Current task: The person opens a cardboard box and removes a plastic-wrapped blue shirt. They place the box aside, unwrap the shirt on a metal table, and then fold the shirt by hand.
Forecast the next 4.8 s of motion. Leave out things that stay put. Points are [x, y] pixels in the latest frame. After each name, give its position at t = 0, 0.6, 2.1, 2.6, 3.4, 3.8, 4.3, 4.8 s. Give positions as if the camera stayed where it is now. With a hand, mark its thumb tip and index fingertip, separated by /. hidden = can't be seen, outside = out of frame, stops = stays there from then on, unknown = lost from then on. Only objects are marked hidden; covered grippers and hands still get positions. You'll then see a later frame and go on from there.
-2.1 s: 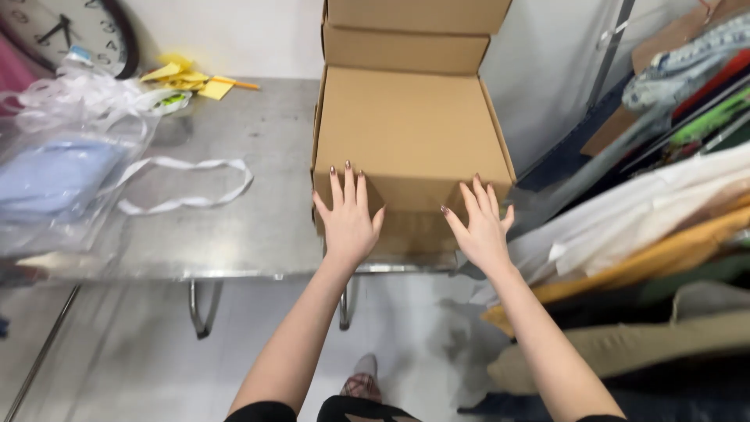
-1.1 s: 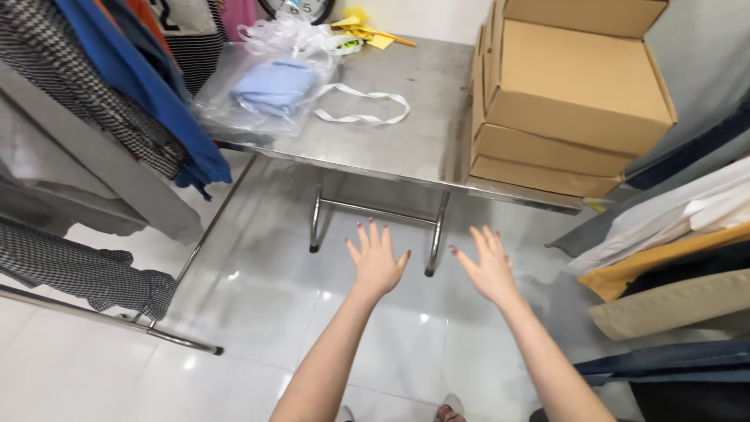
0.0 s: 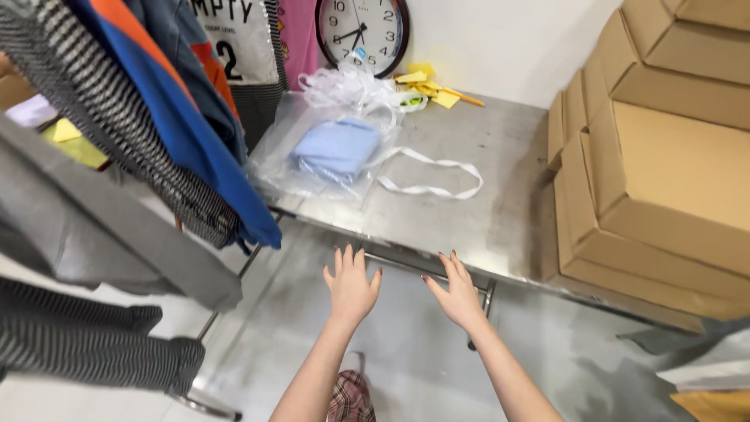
white ribbon: [429, 175] [429, 175] [432, 165] [411, 124] [400, 102] [397, 110] [395, 100] [396, 99]
left hand: [378, 270]/[361, 253] [346, 159]/[331, 147] [381, 127]/[379, 127] [377, 102]/[375, 105] [377, 105]/[375, 107] [376, 102]/[374, 104] [374, 95]/[373, 97] [359, 96]/[356, 88]
right hand: [424, 275]/[439, 255] [391, 174]/[399, 173] [404, 143]/[403, 144] [424, 74]/[424, 77] [393, 93]/[386, 83] [378, 124]/[377, 120] [405, 52]/[402, 57] [390, 84]/[396, 85]

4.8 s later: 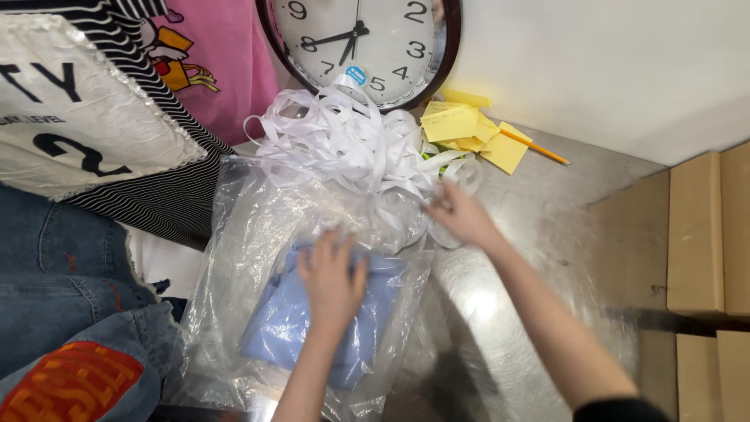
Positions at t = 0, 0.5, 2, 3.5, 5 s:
light blue button-up shirt: [316, 316] [331, 330] [463, 354] [473, 345] [458, 368]
clear plastic bag: [311, 299] [306, 337] [490, 351] [513, 344] [487, 363]
white ribbon: [428, 199] [504, 213] stops
left hand: [362, 258]/[355, 237] [275, 299]/[265, 310] [391, 310]/[395, 305] [590, 380]/[550, 376] [354, 319]/[342, 312]
right hand: [422, 207]/[432, 193] [367, 338]/[367, 326] [447, 313]/[437, 308] [554, 411]/[560, 411] [460, 343]/[467, 320]

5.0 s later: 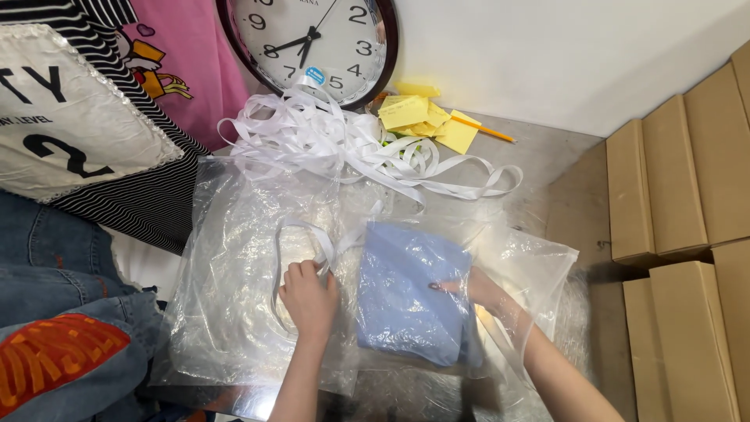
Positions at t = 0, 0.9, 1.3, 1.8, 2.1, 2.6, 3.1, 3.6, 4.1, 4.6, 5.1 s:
light blue button-up shirt: [412, 293] [400, 299] [401, 303] [479, 295] [544, 304] [556, 308] [513, 310] [513, 310] [513, 310] [513, 310] [558, 292]
clear plastic bag: [445, 299] [444, 309] [447, 308] [406, 287] [342, 279] [334, 283] [315, 313] [241, 298] [205, 322] [254, 279] [309, 228]
left hand: [328, 278]/[317, 271] [340, 273]/[333, 282] [345, 274]/[349, 275] [294, 257]/[299, 264] [237, 258]/[242, 273] [232, 285]/[229, 289] [221, 324]/[224, 322] [188, 387]/[204, 405] [221, 397]/[193, 401] [344, 308]/[332, 269] [448, 303]/[443, 272]
right hand: [417, 278]/[427, 265] [427, 293]/[429, 282] [427, 297]/[432, 285] [489, 283]/[505, 266] [562, 298]/[559, 283] [510, 272]/[521, 242] [423, 282]/[433, 275] [329, 172]/[356, 174] [295, 238]/[311, 198] [345, 254]/[347, 230] [606, 342]/[627, 348]

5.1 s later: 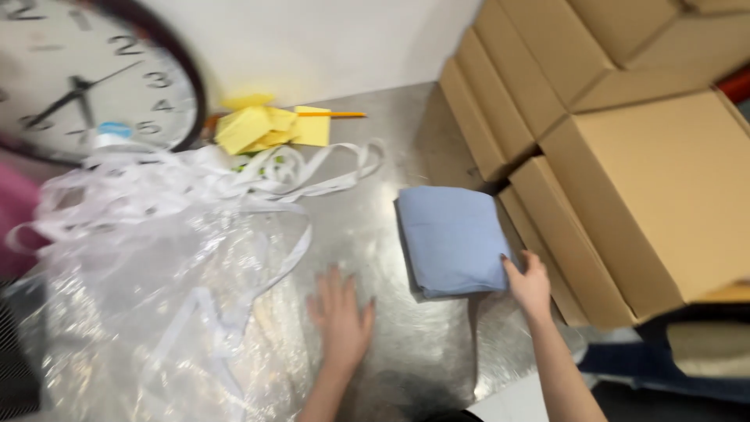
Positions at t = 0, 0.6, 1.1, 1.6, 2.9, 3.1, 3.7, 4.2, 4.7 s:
light blue button-up shirt: [454, 240] [473, 232] [488, 234] [444, 242] [408, 236] [420, 257] [439, 279] [444, 288] [423, 268]
left hand: [372, 302]/[354, 276] [476, 287]/[472, 238] [469, 261]/[470, 239] [373, 265]/[365, 266] [408, 241]/[406, 230] [463, 323]/[471, 323] [363, 247]/[349, 238] [343, 246]/[331, 242] [332, 305]/[322, 312]
right hand: [505, 259]/[521, 253] [506, 266]/[507, 266] [526, 250]/[517, 242] [453, 277]/[464, 252] [440, 235]/[441, 221] [497, 230]/[488, 243] [508, 273]/[495, 281] [494, 298]/[500, 303] [477, 238]/[485, 235]

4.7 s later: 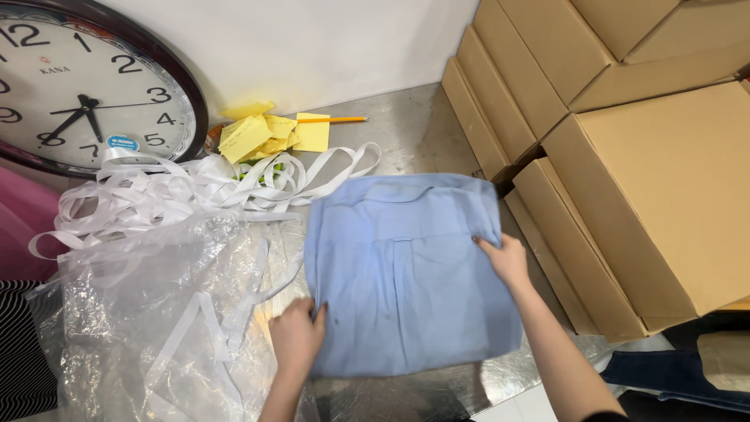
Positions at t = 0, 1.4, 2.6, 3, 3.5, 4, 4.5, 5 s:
light blue button-up shirt: [410, 275] [409, 278] [392, 301] [376, 319] [373, 319] [338, 309] [298, 322] [305, 306]
left hand: [325, 310]/[316, 316] [374, 278]/[371, 271] [274, 357]/[281, 366] [239, 371]/[242, 386] [235, 384]/[236, 402] [198, 387]/[199, 414] outside [203, 368]/[167, 366]
right hand: [476, 242]/[486, 239] [405, 336]/[403, 340] [429, 241]/[451, 222] [366, 270]/[362, 230] [292, 291]/[295, 256] [295, 217]/[293, 217] [165, 289]/[132, 258] [244, 321]/[214, 308]

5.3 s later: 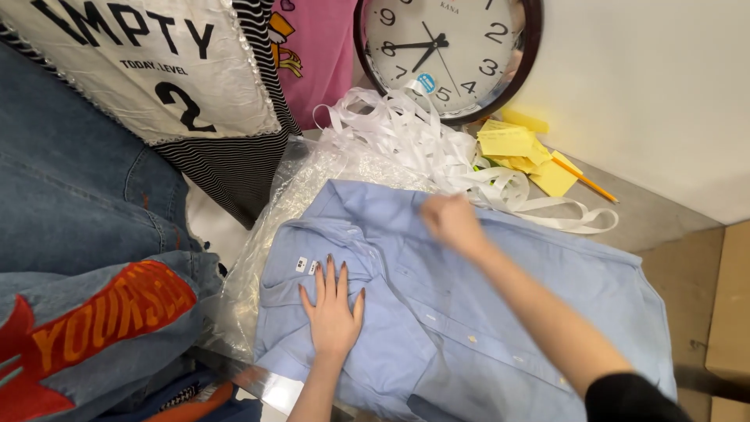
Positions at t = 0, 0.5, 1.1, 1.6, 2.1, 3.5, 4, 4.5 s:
light blue button-up shirt: [463, 311] [458, 292] [455, 300] [448, 336] [459, 402] [471, 351] [481, 372] [471, 360]
left hand: [361, 291]/[344, 265] [359, 288]/[342, 262] [355, 288]/[340, 265] [313, 338]/[310, 327] outside outside outside outside
right hand: [428, 217]/[425, 217] [379, 225]/[374, 193] [380, 308]/[395, 294] [366, 397]/[379, 400] outside outside outside outside

